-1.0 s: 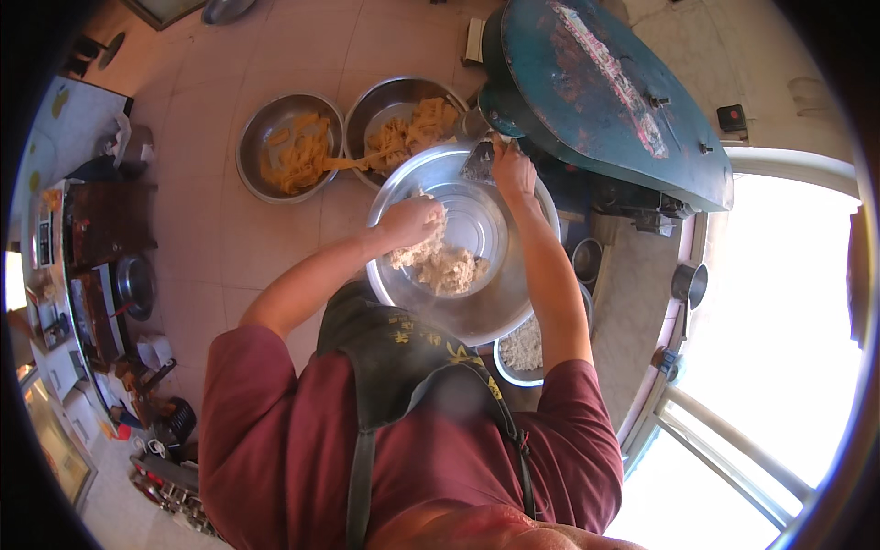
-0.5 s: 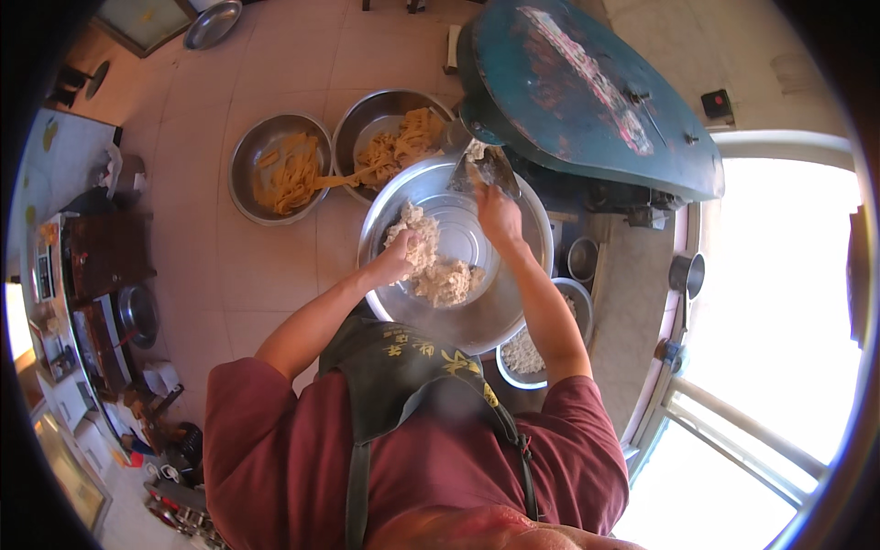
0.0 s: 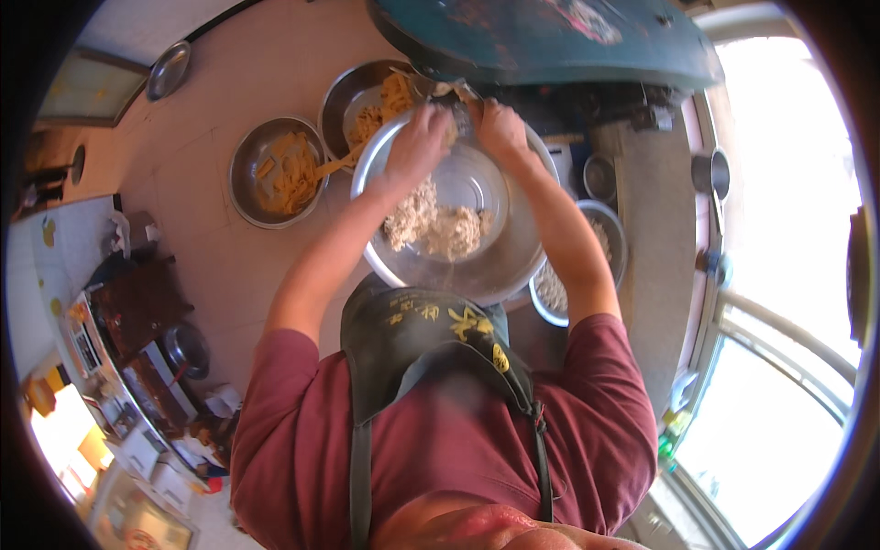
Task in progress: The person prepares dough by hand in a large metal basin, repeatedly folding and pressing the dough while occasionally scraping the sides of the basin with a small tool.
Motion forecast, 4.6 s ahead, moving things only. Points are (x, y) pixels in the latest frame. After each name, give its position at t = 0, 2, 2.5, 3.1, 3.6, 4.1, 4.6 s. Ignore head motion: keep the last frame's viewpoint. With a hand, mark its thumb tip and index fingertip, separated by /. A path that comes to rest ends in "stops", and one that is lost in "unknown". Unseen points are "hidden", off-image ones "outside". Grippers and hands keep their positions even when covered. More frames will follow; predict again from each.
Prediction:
short wooden stick: (465, 96) (509, 212) (514, 212) (511, 211) (512, 190) (464, 98) (459, 102)
crumbly pale dough mass: (433, 224) (432, 214) (435, 206) (443, 225) (443, 227) (433, 228) (428, 227)
small lump of dough: (445, 131) (448, 101) (448, 101) (448, 101) (448, 101) (444, 98) (443, 94)
left hand: (447, 151)/(450, 112) (443, 223)/(427, 211) (461, 209)/(464, 195) (431, 211)/(421, 187) (423, 210)/(434, 190) (422, 213)/(424, 203) (428, 222)/(429, 213)
right hand: (473, 105)/(483, 112) (512, 231)/(519, 223) (517, 230)/(523, 227) (516, 230)/(522, 227) (517, 209)/(522, 203) (467, 105)/(481, 112) (467, 111)/(480, 115)

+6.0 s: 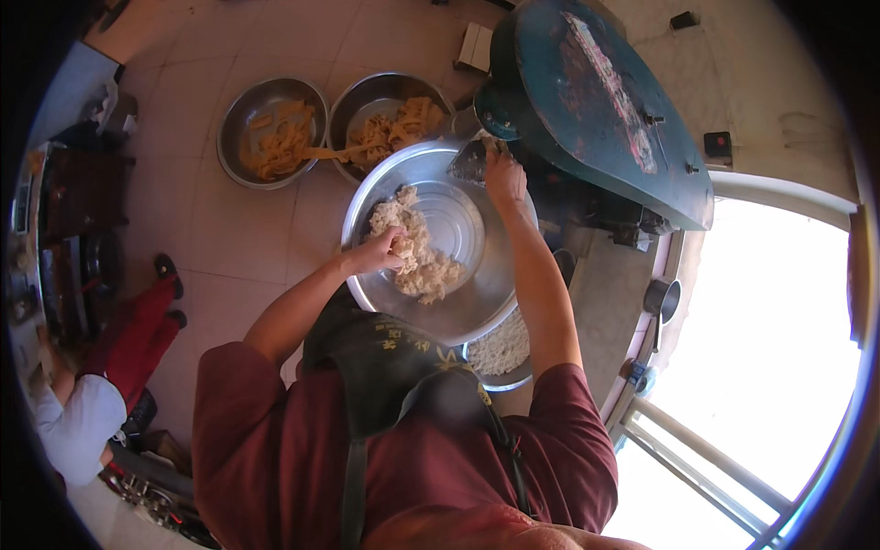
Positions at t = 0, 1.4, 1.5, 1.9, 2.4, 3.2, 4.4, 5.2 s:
short wooden stick: (491, 147) (499, 192) (494, 188) (493, 158) (494, 166) (488, 150) (493, 156) (501, 152)
left hand: (401, 264)/(408, 236) (385, 242)/(396, 218) (382, 242)/(389, 216) (390, 220)/(390, 196) (389, 243)/(397, 216) (403, 250)/(413, 226) (415, 259)/(426, 248) (415, 251)/(422, 236)
right hand: (490, 160)/(493, 153) (501, 210)/(505, 212) (496, 207)/(501, 208) (492, 166)/(496, 176) (497, 171)/(495, 170) (494, 166)/(490, 142) (494, 170)/(498, 171) (504, 166)/(504, 147)

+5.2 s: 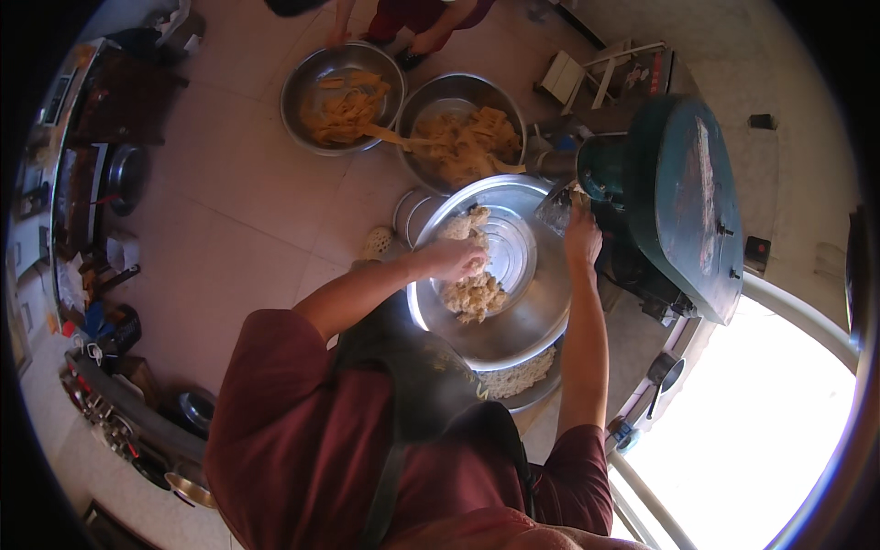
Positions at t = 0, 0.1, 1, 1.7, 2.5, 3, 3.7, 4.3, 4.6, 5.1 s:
short wooden stick: (577, 203) (571, 206) (577, 190) (568, 196) (530, 291) (512, 288) (525, 309) (514, 306) (561, 275) (579, 211)
crumbly pale dough mass: (469, 278) (468, 278) (467, 283) (475, 291) (469, 271) (468, 276) (478, 287) (483, 312) (483, 312) (475, 287)
small lump of dough: hidden hidden hidden (502, 244) (470, 247) (468, 249) (462, 268) (559, 201) (569, 203) (555, 200)
left hand: (472, 272)/(482, 259) (471, 269)/(481, 254) (477, 263)/(482, 250) (501, 253)/(509, 230) (469, 265)/(479, 247) (459, 266)/(462, 259) (453, 273)/(457, 253) (548, 207)/(559, 197) (562, 203)/(561, 196) (452, 241)/(464, 230)
right hand: (576, 218)/(582, 199) (568, 223)/(576, 200) (573, 200)/(576, 202) (563, 206)/(562, 211) (531, 302)/(530, 302) (517, 305)/(515, 287) (520, 320)/(522, 317) (509, 321)/(513, 317) (559, 292)/(557, 287) (579, 216)/(578, 226)

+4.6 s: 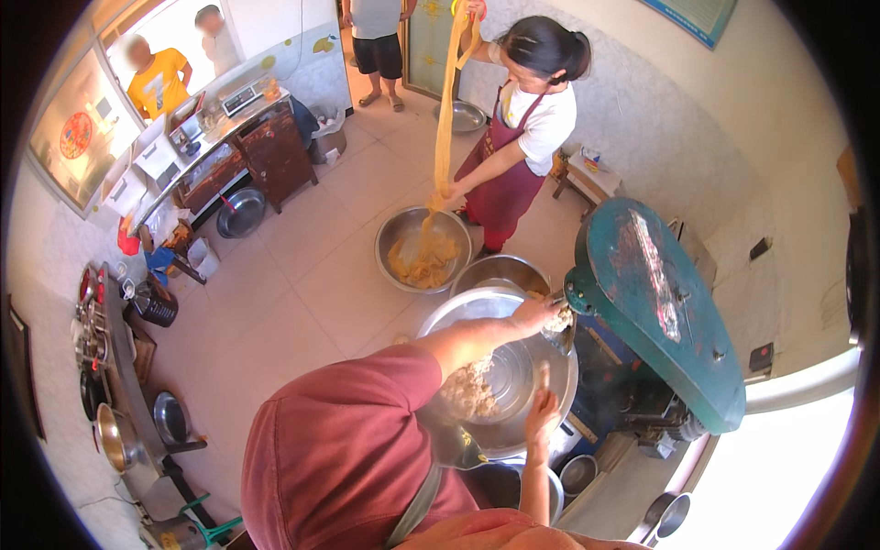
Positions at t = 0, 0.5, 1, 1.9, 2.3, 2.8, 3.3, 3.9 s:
short wooden stick: (545, 377) (565, 324) (546, 329) (556, 323) (562, 335) (563, 340) (555, 331) (562, 322)
crumbly pale dough mass: (469, 389) (467, 375) stops
left hand: (551, 317)/(552, 313) (460, 343)/(472, 338) (474, 380)/(489, 355) (452, 370)/(472, 358) (470, 367)/(479, 359) (447, 385)/(452, 380) (454, 368)/(475, 352) (444, 360)/(462, 357)
right hand: (540, 391)/(541, 390) (563, 327)/(564, 339) (549, 331)/(552, 344) (555, 324)/(554, 336) (558, 339)/(560, 347) (562, 343)/(564, 355) (554, 337)/(556, 348) (560, 321)/(562, 336)

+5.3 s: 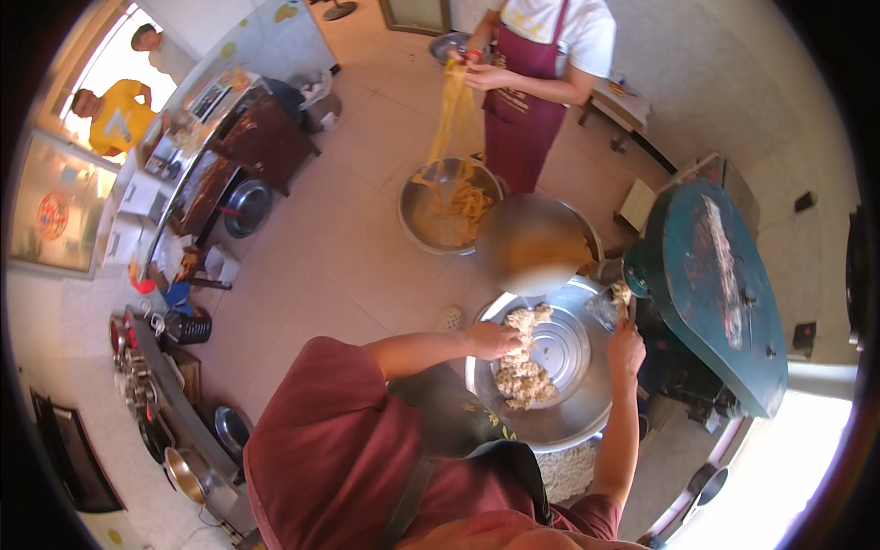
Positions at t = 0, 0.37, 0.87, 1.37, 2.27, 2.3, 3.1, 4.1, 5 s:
short wooden stick: (623, 313) (627, 322) (622, 297) (619, 309) (616, 296) (620, 294) (620, 294) (570, 398) (566, 396)
left hand: (504, 358)/(519, 350) (505, 359)/(518, 348) (502, 358)/(514, 348) (503, 357)/(514, 345) (506, 356)/(514, 345) (505, 357)/(514, 345) (528, 341)/(534, 331) (518, 369)/(522, 363) (517, 376)/(524, 365)
right hand: (620, 317)/(623, 322) (621, 323)/(626, 321) (620, 301)/(621, 308) (616, 316)/(617, 312) (615, 301)/(617, 298) (617, 300)/(618, 298) (619, 305)/(619, 307) (565, 409)/(567, 411) (562, 409)/(564, 411)

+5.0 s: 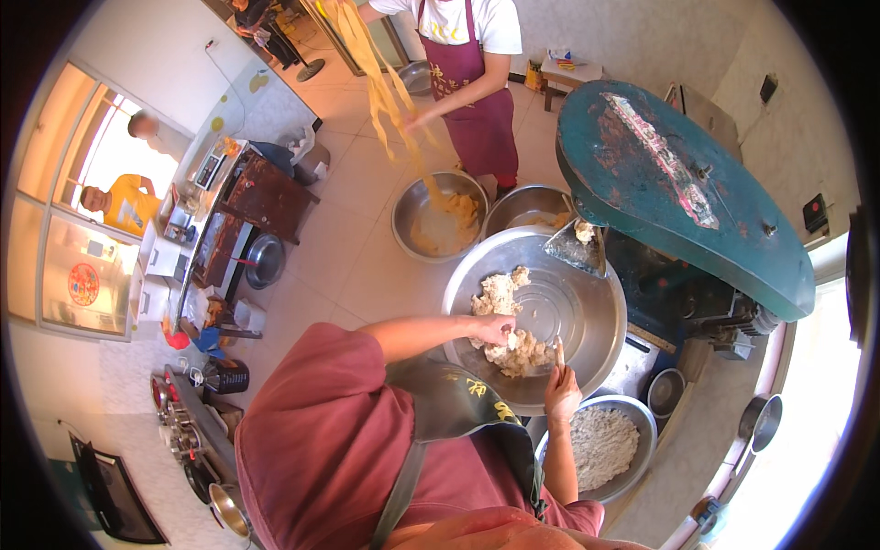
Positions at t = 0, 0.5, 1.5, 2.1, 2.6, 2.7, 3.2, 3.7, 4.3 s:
short wooden stick: (560, 355) (558, 358) (576, 325) (581, 250) (583, 237) (586, 248) (595, 241) (587, 241) (582, 245)
left hand: (506, 346)/(513, 334) (520, 338)/(517, 317) (475, 312)/(485, 302) (475, 315)/(484, 305) (477, 316)/(485, 308) (479, 318)/(486, 308) (482, 320)/(491, 306) (498, 310)/(500, 296) (526, 272)/(541, 259)
right hand: (558, 368)/(562, 371) (555, 370)/(560, 372) (572, 338)/(577, 335) (580, 255)/(586, 266) (585, 252)/(588, 254) (584, 259)/(590, 259) (590, 247)/(599, 241) (584, 252)/(589, 257) (584, 257)/(588, 274)

